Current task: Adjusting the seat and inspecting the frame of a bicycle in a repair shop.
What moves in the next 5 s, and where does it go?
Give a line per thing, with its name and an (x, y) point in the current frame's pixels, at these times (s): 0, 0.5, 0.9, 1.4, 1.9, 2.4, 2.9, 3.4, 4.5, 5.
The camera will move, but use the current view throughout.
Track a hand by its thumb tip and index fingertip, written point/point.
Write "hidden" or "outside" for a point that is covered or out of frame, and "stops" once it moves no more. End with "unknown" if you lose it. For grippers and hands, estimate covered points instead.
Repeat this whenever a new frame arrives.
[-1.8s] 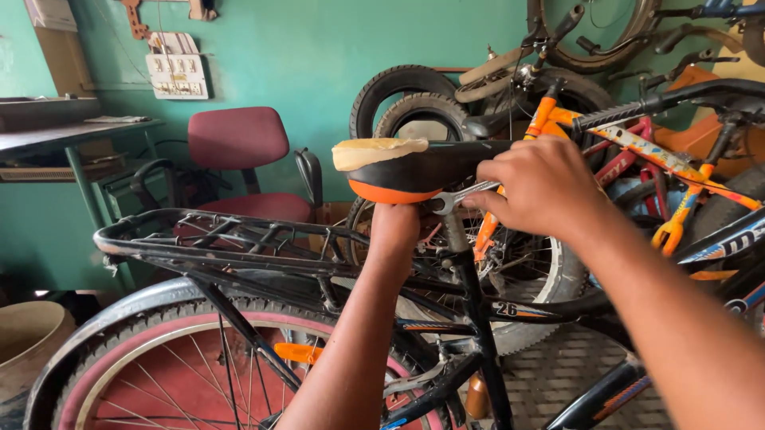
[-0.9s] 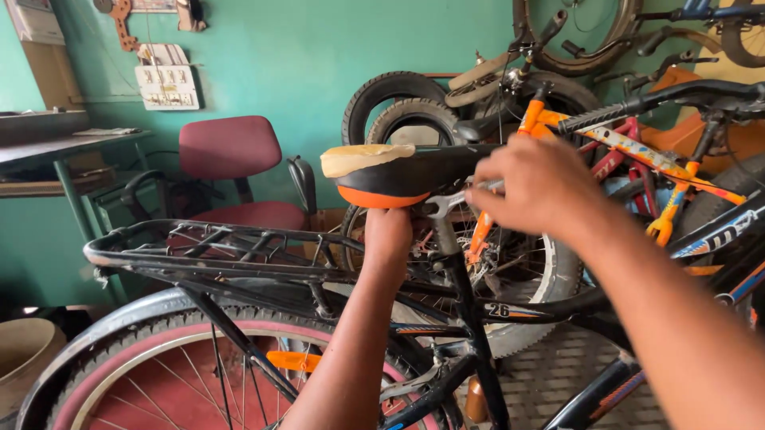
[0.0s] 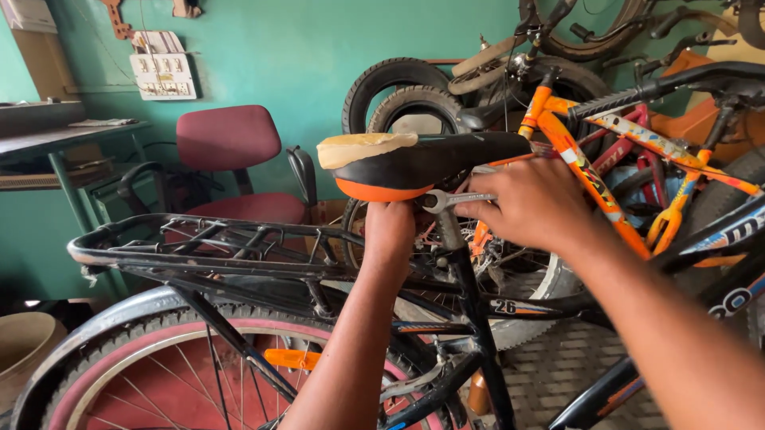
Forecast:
silver open-ended wrench: (469, 198) (451, 229) (471, 191) (467, 196) (457, 227) (468, 192) (459, 191) (460, 199) (476, 199) (468, 169)
right hand: (460, 214)/(467, 197) (446, 232)/(453, 245) (464, 197)/(482, 186) (452, 206)/(472, 195) (445, 227)/(464, 237) (464, 202)/(477, 182) (453, 208)/(483, 183) (442, 206)/(489, 196) (492, 188)/(484, 177) (476, 157)/(484, 148)

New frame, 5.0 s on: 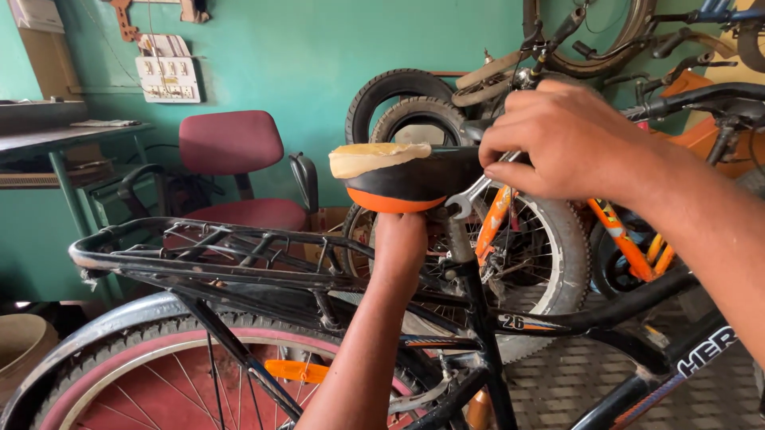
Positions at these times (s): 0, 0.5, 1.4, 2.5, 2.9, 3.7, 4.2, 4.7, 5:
silver open-ended wrench: (483, 184) (471, 192) (472, 223) (465, 180) (455, 197) (465, 197) (456, 204) (469, 202) (463, 222)
right hand: (491, 173)/(499, 164) (478, 201)/(493, 174) (456, 224)/(489, 229) (472, 189)/(471, 160) (473, 202)/(483, 175) (474, 195)/(480, 186) (463, 206)/(479, 198) (449, 211)/(497, 199) (444, 224)/(487, 232)

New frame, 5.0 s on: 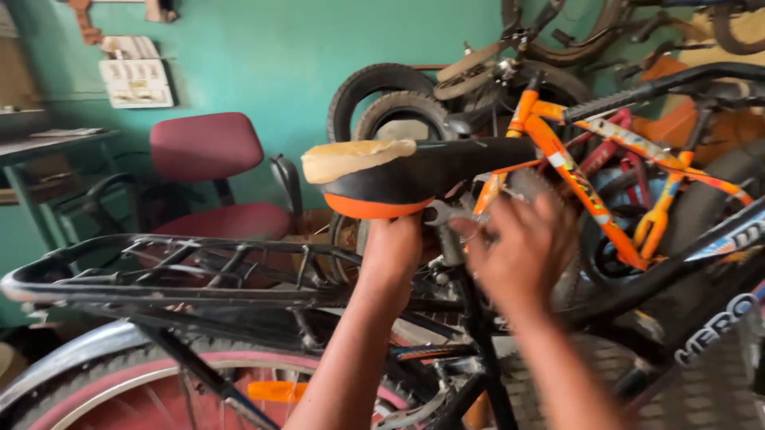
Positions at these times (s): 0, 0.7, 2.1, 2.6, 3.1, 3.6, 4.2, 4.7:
silver open-ended wrench: (464, 219) (486, 200) (470, 199) (470, 205) (524, 220) (518, 264) (492, 267) (505, 237)
left hand: (422, 190)/(432, 192) (419, 190)/(433, 194) (414, 190)/(426, 199) (417, 198)/(429, 201) (452, 254)/(457, 257) (458, 290)/(469, 302) (451, 220)/(463, 226) (449, 228)/(462, 239)
right hand: (443, 221)/(490, 228) (511, 202)/(487, 179) (473, 208)/(478, 178) (493, 204)/(494, 194) (587, 231)/(549, 227) (532, 266)/(512, 258) (506, 276)/(491, 277) (529, 231)/(502, 229)

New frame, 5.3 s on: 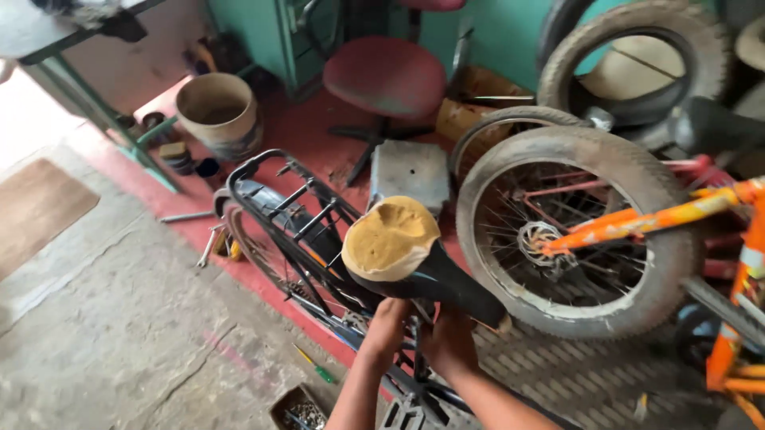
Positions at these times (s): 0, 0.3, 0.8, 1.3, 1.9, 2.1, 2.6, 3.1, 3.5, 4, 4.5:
silver open-ended wrench: (423, 313) (436, 336) (449, 314) (435, 303) (434, 309) (433, 305) (429, 294) (437, 304) (429, 298) (439, 305) hidden
left hand: (407, 297)/(417, 306) (398, 285)/(401, 285) (413, 298)/(410, 302) (418, 301)/(410, 286) (425, 305)/(417, 281) (427, 302)/(418, 272) (428, 312)/(412, 296) (429, 311)/(407, 307) (428, 306)/(409, 307) (429, 303)/(412, 307) (433, 307)/(417, 295)
right hand: (427, 319)/(439, 302) (434, 346)/(436, 358) (453, 323)/(457, 321) (439, 315)/(446, 315) (430, 311)/(430, 306) (426, 307)/(427, 305) (436, 307)/(439, 299) (451, 315)/(448, 302) (440, 304)/(448, 309) (445, 318)/(446, 313) (419, 319)/(422, 305)

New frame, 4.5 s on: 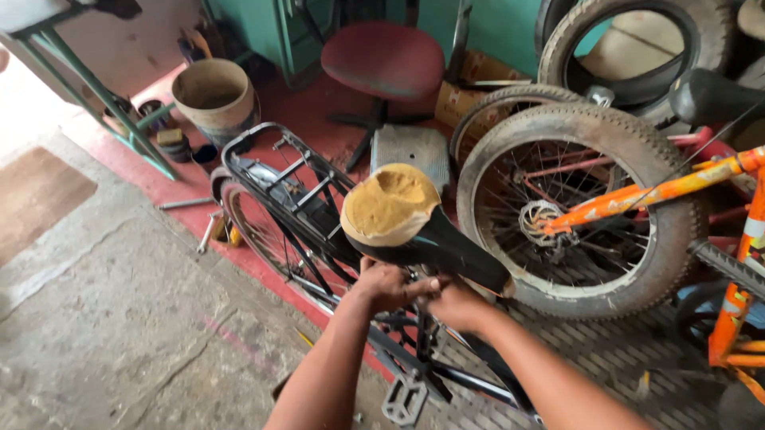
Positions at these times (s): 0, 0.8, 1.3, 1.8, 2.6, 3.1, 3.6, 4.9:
silver open-ended wrench: hidden hidden (444, 305) (439, 275) hidden hidden hidden (445, 320)
left hand: (435, 287)/(419, 277) (435, 285)/(422, 273) (436, 288)/(413, 291) (432, 281)/(410, 290) (441, 302)/(431, 288) (435, 290)/(422, 275) (336, 211)/(348, 222) (437, 345)/(450, 339)
right hand: (421, 301)/(424, 288) (430, 286)/(431, 280) (453, 314)/(456, 314) (445, 280)/(454, 286) (442, 307)/(449, 311) (433, 298)/(437, 298) (467, 254)/(470, 260) (545, 417)/(535, 385)

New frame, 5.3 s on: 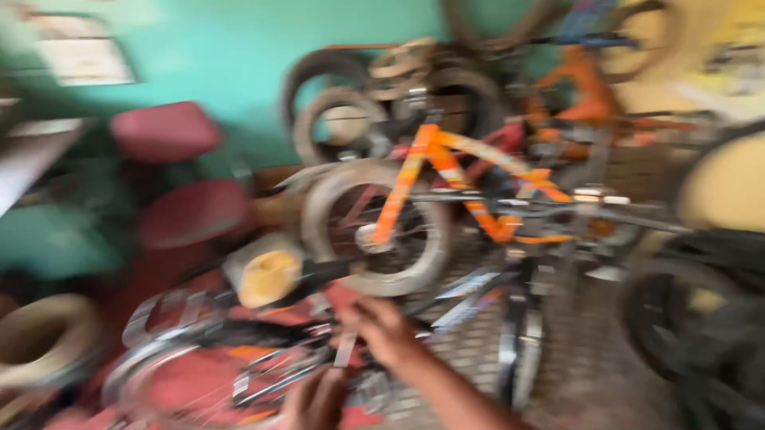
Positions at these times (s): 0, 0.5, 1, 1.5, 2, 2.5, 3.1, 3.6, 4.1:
silver open-ended wrench: (344, 352) (206, 392) (32, 383) outside outside hidden hidden hidden hidden
dirty black and grey rag: outside outside outside outside outside outside (55, 322) (153, 417) hidden
left hand: (344, 378)/(346, 372) (187, 414)/(188, 420) outside outside outside unknown
right hand: (354, 311)/(345, 317) (226, 341)/(220, 346) (66, 350)/(64, 348) outside (108, 409)/(119, 404) (51, 357)/(80, 347) (125, 312)/(157, 312) outside outside

